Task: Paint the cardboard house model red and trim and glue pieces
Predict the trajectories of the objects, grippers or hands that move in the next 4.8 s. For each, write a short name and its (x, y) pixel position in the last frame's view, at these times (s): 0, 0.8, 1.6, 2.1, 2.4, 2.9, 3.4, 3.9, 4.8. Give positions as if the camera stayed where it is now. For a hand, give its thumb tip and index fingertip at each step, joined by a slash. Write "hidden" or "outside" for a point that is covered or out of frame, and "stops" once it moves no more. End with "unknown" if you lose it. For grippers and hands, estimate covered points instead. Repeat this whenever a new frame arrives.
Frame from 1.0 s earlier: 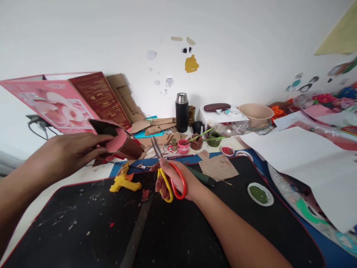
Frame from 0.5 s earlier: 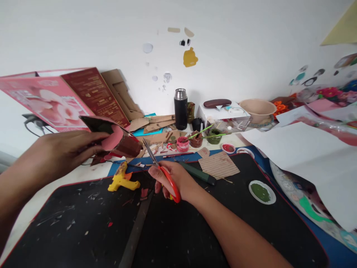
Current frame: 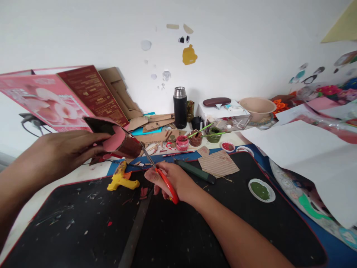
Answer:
red cardboard house model on a boat-shaped base: (119, 141) hidden (119, 143) (120, 147) (122, 147) (123, 147) (128, 147) (129, 146) (113, 150)
scissors with red and yellow handles: (160, 174) (159, 174) (158, 175) (158, 177) (158, 178) (159, 179) (159, 179) (159, 179) (167, 169)
right hand: (141, 173)/(146, 179) (139, 175)/(146, 180) (139, 175)/(144, 180) (137, 177)/(145, 182) (137, 176)/(145, 183) (138, 179)/(150, 187) (144, 178)/(154, 184) (155, 176)/(157, 185) (156, 151)/(152, 167)

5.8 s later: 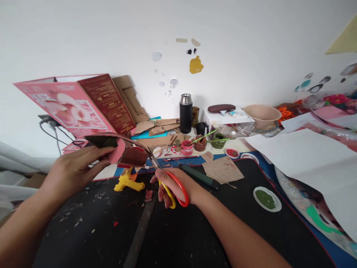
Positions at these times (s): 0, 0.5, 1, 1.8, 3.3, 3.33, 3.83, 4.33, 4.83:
red cardboard house model on a boat-shaped base: (123, 151) (126, 143) (134, 130) (132, 128) (159, 148) (159, 148) (164, 145) (155, 153) (150, 162)
scissors with red and yellow handles: (166, 180) (168, 179) (167, 181) (171, 172) (180, 165) (180, 165) (183, 165) (179, 175) (175, 181)
left hand: (108, 156)/(116, 152) (116, 149)/(115, 142) (130, 137)/(129, 141) (135, 142)/(134, 138) (151, 169)/(154, 153) (152, 169)/(154, 153) (150, 173)/(153, 154) (139, 173)/(129, 125) (142, 178)/(145, 133)
right hand: (153, 167)/(150, 184) (166, 157)/(149, 180) (172, 156)/(145, 186) (162, 161)/(154, 169) (160, 162)/(171, 148) (160, 162)/(171, 148) (174, 149)/(175, 159) (174, 152)/(169, 171) (166, 159)/(160, 178)

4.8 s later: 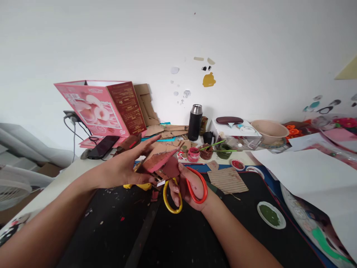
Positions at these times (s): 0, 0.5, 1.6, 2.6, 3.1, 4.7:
red cardboard house model on a boat-shaped base: (162, 163) (156, 157) (140, 139) (153, 146) (155, 147) (159, 148)
scissors with red and yellow handles: (183, 184) (181, 180) (178, 178) (175, 177) (176, 178) (173, 176)
left hand: (153, 177)/(160, 136) (151, 169)/(153, 137) (150, 142)/(132, 130) (168, 152)/(147, 136) (170, 154)/(147, 135) (171, 156)/(148, 136)
right hand: (177, 162)/(169, 179) (178, 160)/(172, 185) (169, 165)/(166, 174) (163, 165)/(164, 174) (163, 164)/(165, 175) (167, 166)/(165, 176)

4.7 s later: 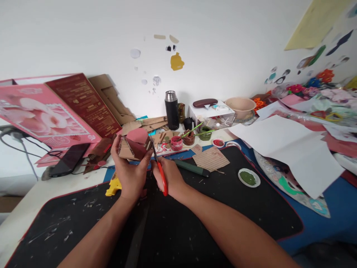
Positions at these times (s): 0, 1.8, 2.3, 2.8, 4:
red cardboard house model on a boat-shaped base: (136, 144) hidden (129, 144) (135, 145) (123, 142)

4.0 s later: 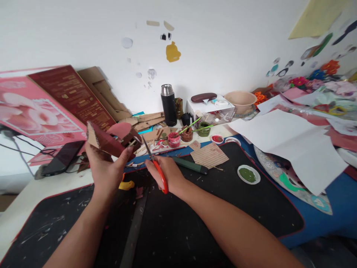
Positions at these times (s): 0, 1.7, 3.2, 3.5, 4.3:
red cardboard house model on a boat-shaped base: (114, 139) (125, 128) (140, 131) stops
left hand: (134, 145)/(100, 126) (144, 131)/(120, 126) (157, 137)/(124, 125) stops

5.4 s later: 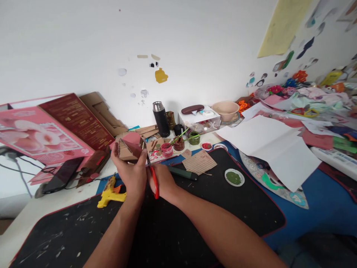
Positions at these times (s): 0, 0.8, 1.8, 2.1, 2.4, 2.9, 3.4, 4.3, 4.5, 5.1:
red cardboard house model on a boat-shaped base: (131, 146) (112, 148) (98, 156) (106, 162) (113, 167) (115, 168) (113, 169) (115, 167) stops
scissors with red and yellow handles: (152, 174) (155, 172) (141, 195) (136, 210) (140, 204) (140, 201) (142, 201) stops
left hand: (147, 149)/(118, 142) (109, 147)/(114, 139) (87, 160)/(90, 158) (94, 166)/(100, 157) (101, 172)/(112, 159) (104, 173)/(120, 159) (104, 173)/(118, 160) (109, 173)/(123, 155) (109, 173)/(122, 158) (112, 175)/(128, 154)
right hand: (146, 170)/(144, 178) (141, 164)/(144, 174) (136, 181)/(124, 205) (122, 205)/(123, 227) (120, 207)/(127, 220) (119, 200)/(129, 214) (120, 202)/(132, 215) (122, 201)/(137, 211) (122, 201)/(137, 211) (123, 208)/(142, 209)

